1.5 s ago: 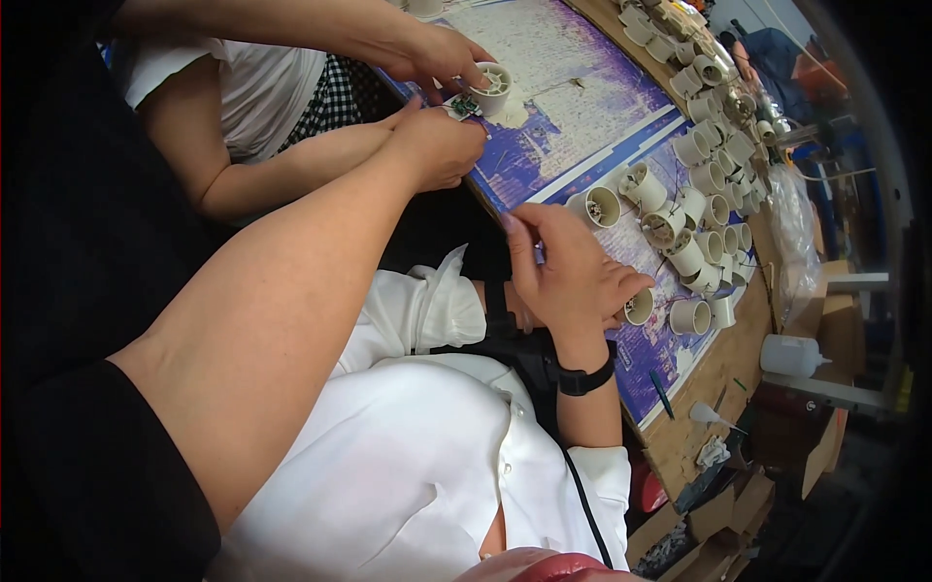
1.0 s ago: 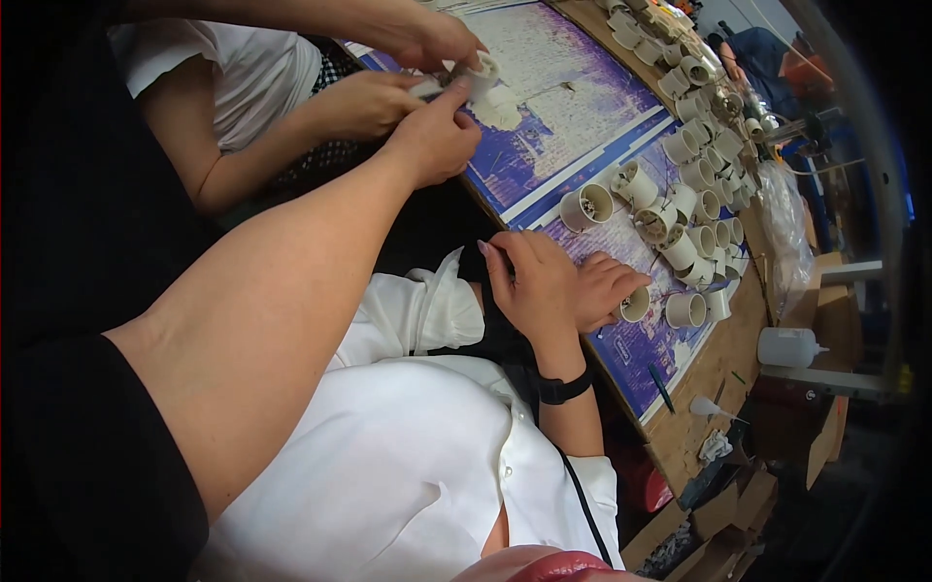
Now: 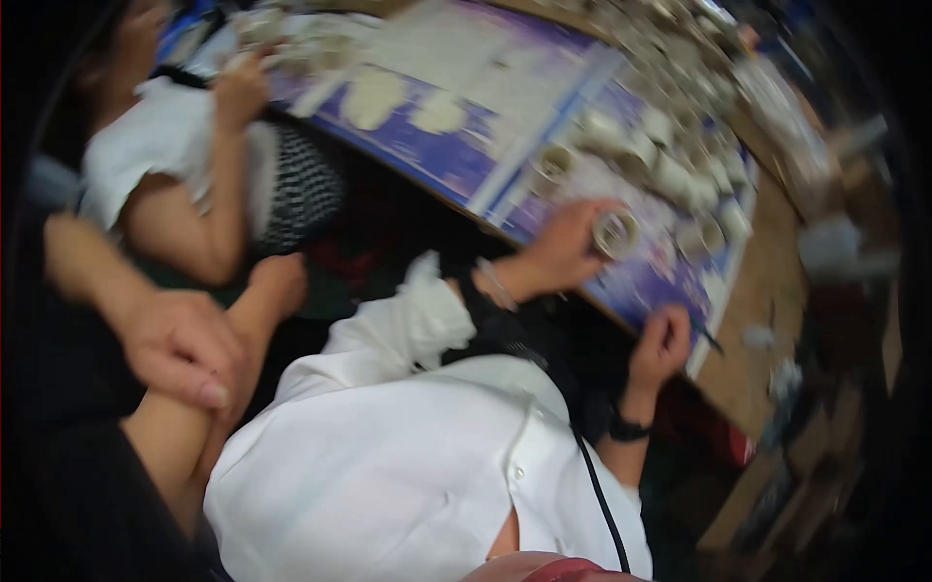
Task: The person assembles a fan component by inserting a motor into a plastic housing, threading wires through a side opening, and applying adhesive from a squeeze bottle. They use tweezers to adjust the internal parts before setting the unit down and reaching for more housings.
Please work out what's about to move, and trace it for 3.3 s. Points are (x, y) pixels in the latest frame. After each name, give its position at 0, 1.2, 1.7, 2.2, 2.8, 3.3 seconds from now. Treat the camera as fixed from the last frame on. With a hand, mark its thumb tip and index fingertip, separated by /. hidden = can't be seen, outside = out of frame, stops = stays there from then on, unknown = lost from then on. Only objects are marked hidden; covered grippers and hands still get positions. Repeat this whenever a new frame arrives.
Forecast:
right hand: (657, 311)/(653, 317) (625, 290)/(630, 306) stops

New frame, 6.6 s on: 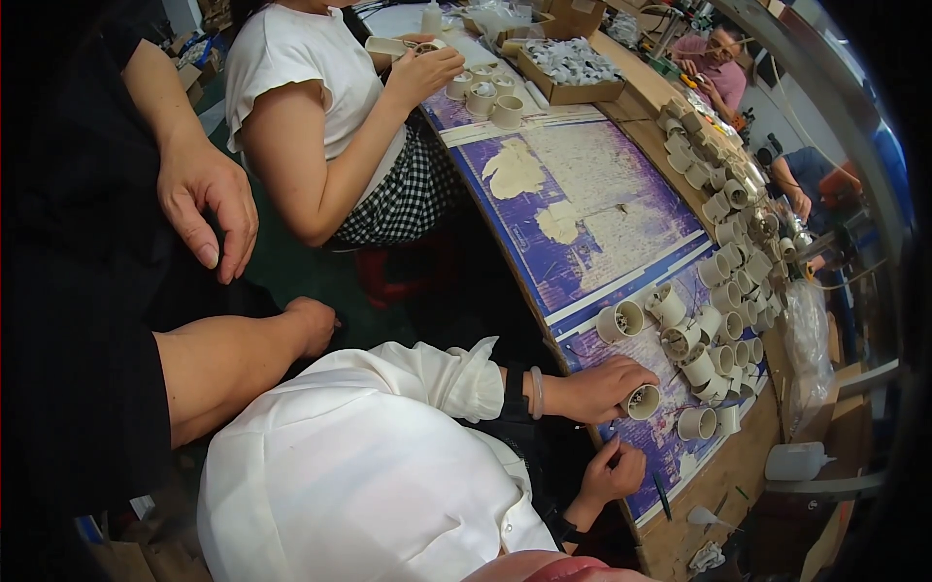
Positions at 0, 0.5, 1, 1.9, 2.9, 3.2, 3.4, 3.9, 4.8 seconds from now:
cream cylindrical plastic housing with motor and wires: (639, 402) (640, 401) (639, 400) (640, 387) (634, 364) (632, 385) (632, 386) (629, 392) (642, 382)
left hand: (625, 413)/(654, 383) (626, 414)/(655, 383) (625, 412)/(653, 383) (628, 415)/(656, 366) (624, 391)/(646, 339) (629, 397)/(641, 369) (631, 390)/(640, 383) (628, 365)/(646, 376) (631, 412)/(646, 364)
right hand: (619, 435)/(616, 450) (619, 435)/(615, 451) (618, 434)/(616, 450) (628, 492)/(611, 481) (599, 450)/(597, 446) (629, 433)/(640, 426) (630, 422)/(643, 413) (645, 404)/(657, 392) (659, 433)/(648, 431)

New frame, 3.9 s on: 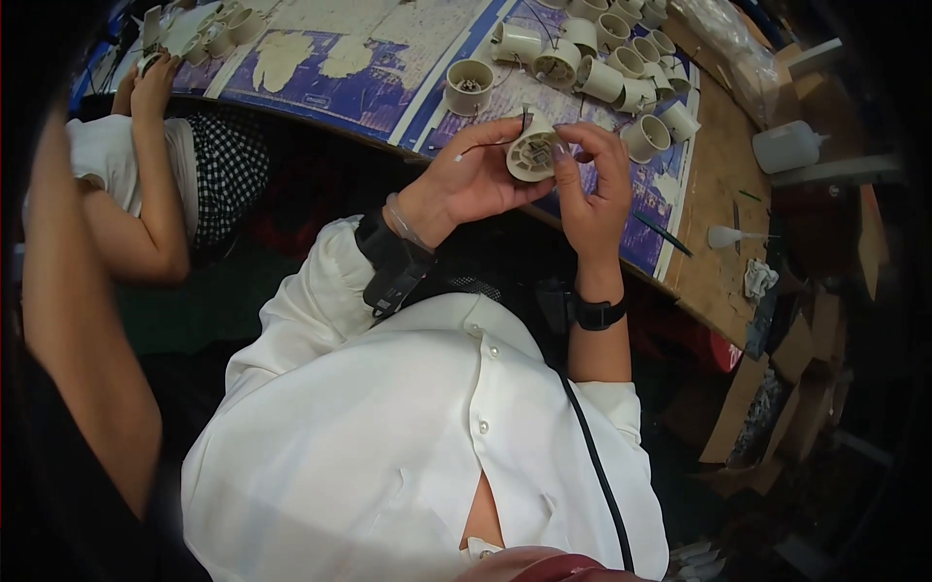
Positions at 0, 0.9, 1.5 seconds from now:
cream cylindrical plastic housing with motor and wires: (533, 150) (549, 134) (550, 135)
left hand: (510, 124)/(541, 123) (560, 170)/(540, 114) (560, 167)/(543, 110)
right hand: (561, 152)/(563, 131) (611, 174)/(597, 180) (607, 173)/(594, 174)

